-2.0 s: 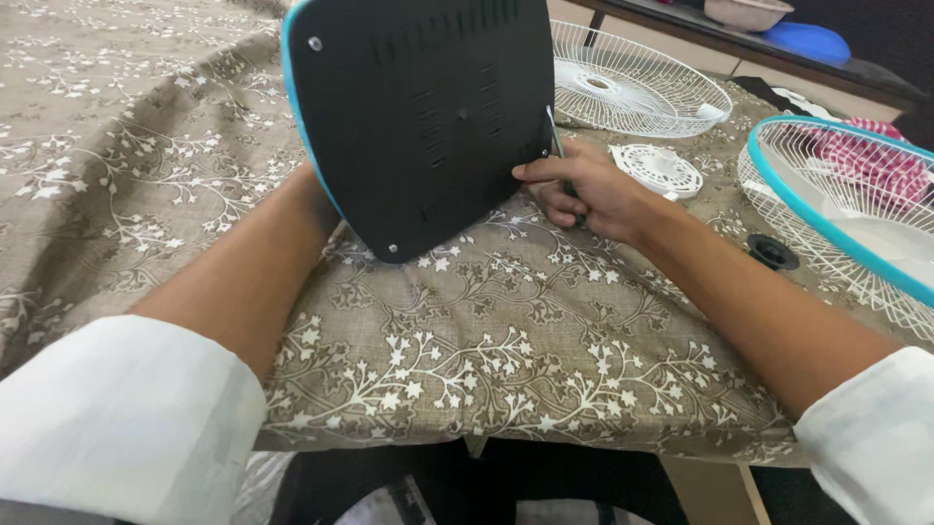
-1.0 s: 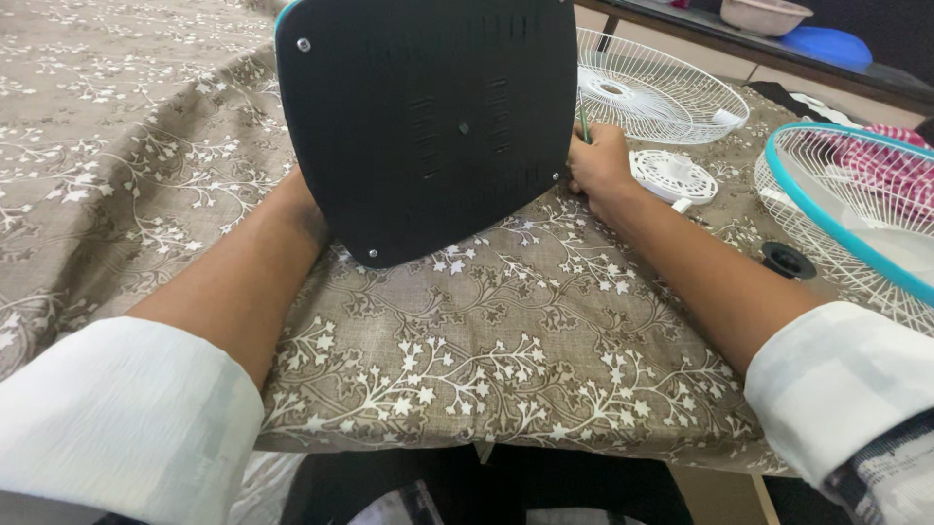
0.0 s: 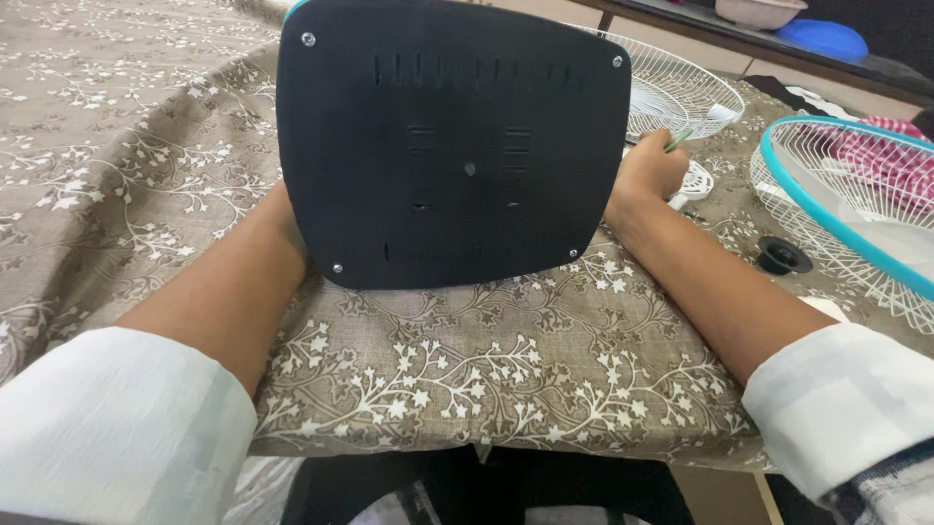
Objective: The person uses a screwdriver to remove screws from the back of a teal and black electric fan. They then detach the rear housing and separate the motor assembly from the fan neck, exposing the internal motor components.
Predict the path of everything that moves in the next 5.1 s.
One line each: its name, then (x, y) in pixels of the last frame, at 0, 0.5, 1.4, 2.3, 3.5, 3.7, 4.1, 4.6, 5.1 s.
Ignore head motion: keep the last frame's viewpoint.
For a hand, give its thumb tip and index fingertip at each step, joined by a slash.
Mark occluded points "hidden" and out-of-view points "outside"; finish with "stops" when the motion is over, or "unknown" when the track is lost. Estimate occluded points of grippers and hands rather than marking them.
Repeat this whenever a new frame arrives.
teal and black fan stand: (452, 146) (449, 139) (343, 80) (315, 66) (304, 53) (298, 50) (271, 54) (226, 77) (240, 75)
green-handled screwdriver: (674, 143) (669, 142) (660, 139) (649, 120) (547, 146) (547, 147) (548, 151) (590, 129) (589, 132)
metal fan motor with white bracket: hidden hidden (569, 135) (570, 132) (572, 119) (573, 119) (579, 116) (572, 126) (573, 125)
left hand: (395, 82)/(433, 116) (386, 71)/(425, 102) (377, 61)/(419, 76) (331, 84)/(379, 88) (387, 81)/(385, 84) (422, 71)/(408, 73) (421, 50)/(384, 47) (383, 55)/(347, 85) (373, 79)/(366, 117)
right hand: (662, 133)/(645, 142) (632, 147)/(645, 138) (621, 145)/(627, 139) (610, 119)/(623, 117) (517, 150)/(516, 122) (514, 154)/(515, 126) (510, 162)/(525, 109) (569, 134)/(570, 132) (553, 136)/(596, 137)

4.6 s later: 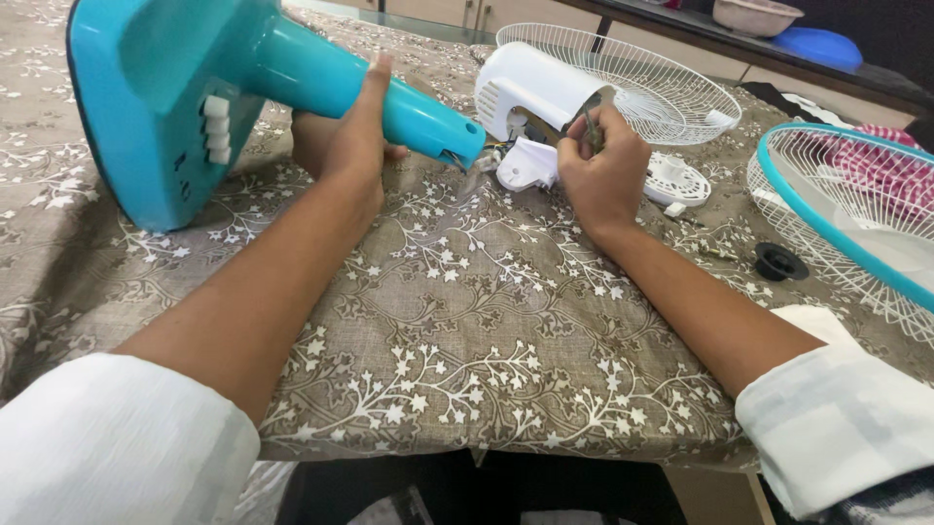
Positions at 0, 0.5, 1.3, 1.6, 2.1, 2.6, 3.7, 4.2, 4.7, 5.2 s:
teal and black fan stand: (226, 80) (241, 78) (226, 92) (213, 90) (213, 86) (230, 79) (266, 88) (245, 90) (232, 94) (236, 92)
green-handled screwdriver: (594, 134) (593, 137) (563, 146) (514, 177) (526, 164) (531, 141) (530, 147) (587, 134) (576, 135) (568, 139)
metal fan motor with white bracket: (575, 131) (576, 130) (555, 136) (567, 125) (568, 121) (568, 114) (562, 125) (559, 128) stops
left hand: (385, 59)/(349, 89) (375, 83)/(368, 120) (370, 59)/(371, 105) (358, 47)/(365, 98) (358, 55)/(368, 105) (379, 67)/(375, 109) (411, 75)/(413, 117) (384, 67)/(377, 112) (369, 67)/(360, 110) (364, 72)/(346, 114)
right hand: (572, 139)/(573, 137) (556, 141)/(599, 142) (508, 174)/(541, 139) (482, 166)/(479, 157) (491, 149)/(487, 130) (491, 159)/(494, 155) (494, 171)/(493, 155) (547, 142)/(559, 163) (521, 149)/(568, 139) (509, 181)/(561, 137)

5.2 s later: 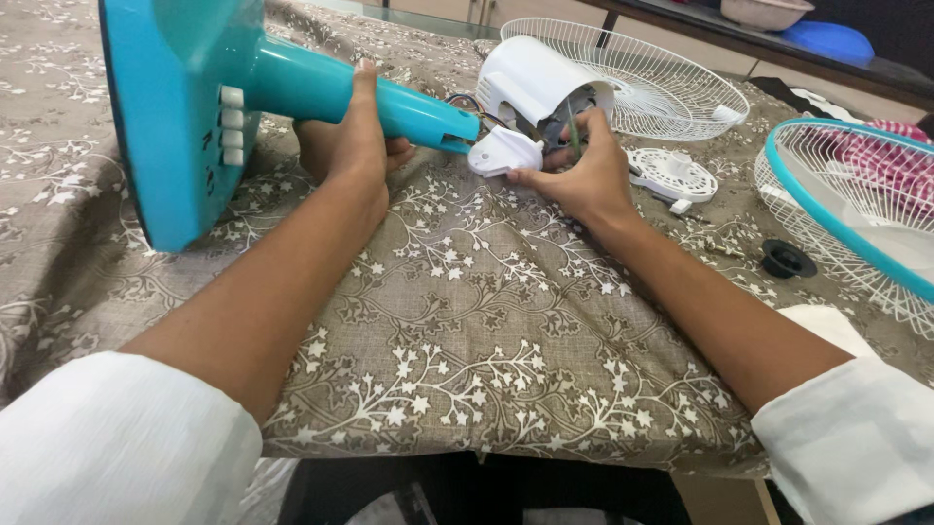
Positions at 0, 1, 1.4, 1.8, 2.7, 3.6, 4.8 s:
teal and black fan stand: (238, 88) (228, 91) (232, 90) (220, 92) (189, 93) (220, 96) (187, 95)
green-handled screwdriver: (575, 134) (592, 230) stops
white rear motor housing: (541, 80) (538, 82) (542, 78) (547, 80) (559, 84) stops
left hand: (367, 67)/(348, 109) (362, 69)/(346, 111) (362, 67)/(346, 112) (356, 59)/(341, 104) (338, 47)/(322, 87) (374, 54)/(337, 84) (338, 56)/(328, 91)
right hand: (513, 178)/(566, 133) (565, 179)/(551, 146) (525, 176)/(488, 126) (517, 164)/(497, 116) (495, 157)/(486, 107) (481, 151)/(500, 86) (493, 153)/(504, 105)

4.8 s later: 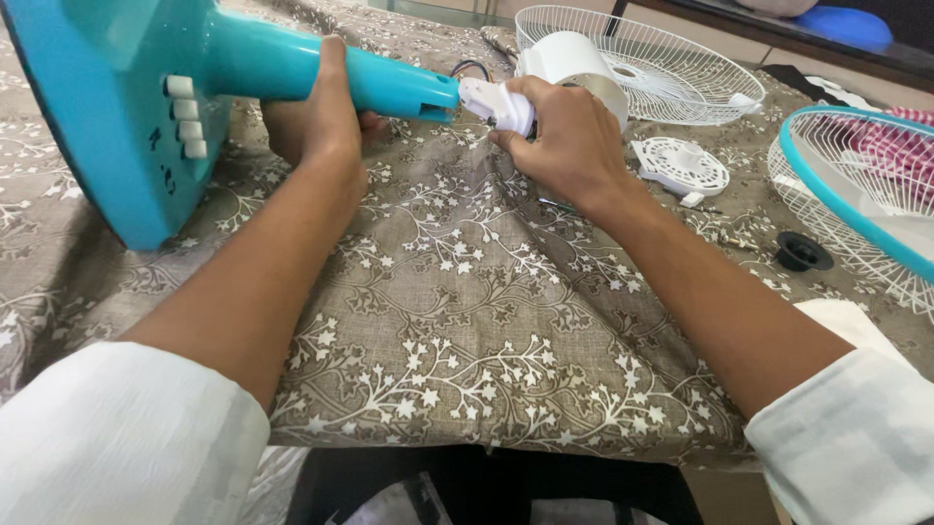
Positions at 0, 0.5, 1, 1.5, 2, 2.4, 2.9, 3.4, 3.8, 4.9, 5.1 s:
teal and black fan stand: (182, 80) (185, 72) (221, 57) (222, 57) (211, 53) (219, 56) (183, 58) (182, 61) (200, 64) (221, 71) (223, 67)
left hand: (336, 39)/(327, 77) (346, 30)/(331, 67) (385, 20)/(356, 38) (388, 12)/(363, 29) (384, 23)/(361, 41) (387, 26)/(355, 44) (342, 2)/(325, 29) (345, 16)/(322, 39) (327, 26)/(323, 42) (346, 47)/(287, 115) (320, 30)/(287, 116)
right hand: (496, 140)/(508, 90) (493, 148)/(500, 94) (492, 139)/(520, 75) (483, 137)/(520, 72) (489, 141)/(520, 75) (488, 143)/(519, 79) (510, 131)/(525, 83) (499, 129)/(532, 77) (504, 129)/(530, 78) (501, 151)/(512, 95) (497, 154)/(505, 92)

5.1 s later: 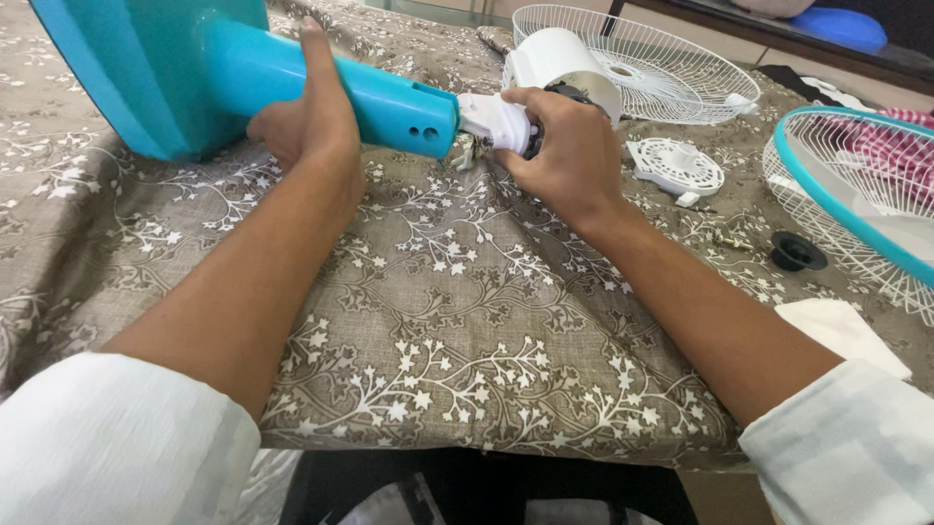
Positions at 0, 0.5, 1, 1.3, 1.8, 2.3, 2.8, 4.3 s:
teal and black fan stand: (219, 67) (223, 65) (200, 64) (189, 65) (184, 64) (192, 65) (193, 64) (203, 59)
metal fan motor with white bracket: (549, 117) (546, 117) (547, 115) (544, 116) (536, 117) (547, 114) (549, 116) (516, 142)
left hand: (316, 30)/(283, 116) (295, 36)/(285, 110) (310, 22)/(255, 80) (306, 28)/(234, 83) (302, 17)/(235, 79) (305, 21)/(220, 90) (299, 30)/(234, 79) (364, 25)/(337, 30)
right hand: (494, 155)/(502, 93) (495, 157)/(503, 99) (489, 152)/(505, 92) (493, 150)/(511, 87) (508, 149)/(525, 70) (494, 154)/(499, 97) (488, 154)/(492, 99) (475, 128)/(463, 78)

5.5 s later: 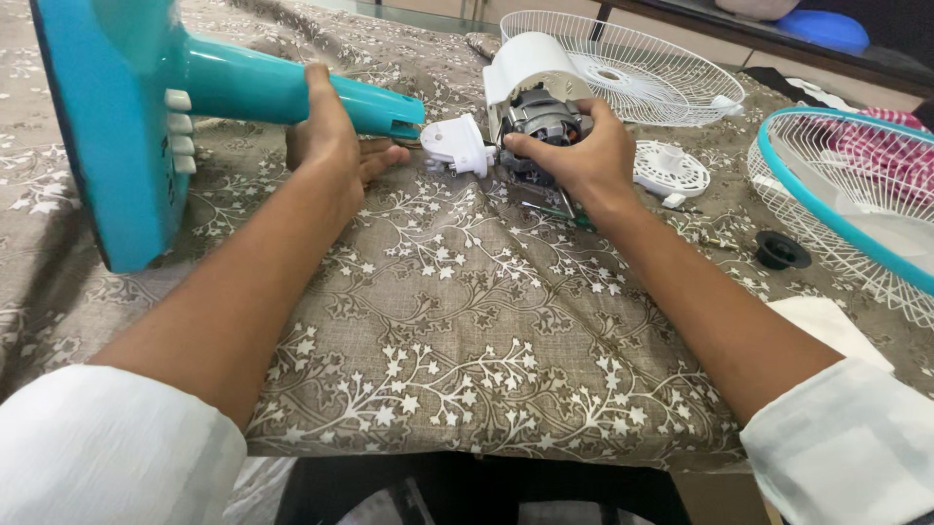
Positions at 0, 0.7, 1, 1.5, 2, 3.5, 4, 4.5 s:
teal and black fan stand: (168, 99) (198, 102) stops
green-handled screwdriver: (569, 217) (569, 217) (569, 217) (569, 217) (612, 218) (588, 166) (588, 139) (567, 113)
metal fan motor with white bracket: (537, 134) (540, 144) (512, 165) (495, 167) (498, 172) (520, 135) (524, 124) (495, 110)
left hand: (314, 58)/(351, 117) (477, 122)/(447, 117) (462, 135)/(454, 134) (447, 139)/(440, 149) (450, 136)/(444, 148) (512, 162)/(471, 111) (523, 146)/(484, 92) (500, 110)/(460, 101)
right hand: (513, 146)/(575, 111) (518, 136)/(574, 116) (487, 155)/(554, 140) (484, 177)/(531, 139) (596, 215)/(596, 209) (579, 81)/(560, 164) (589, 99)/(567, 101) (553, 92)/(540, 63)

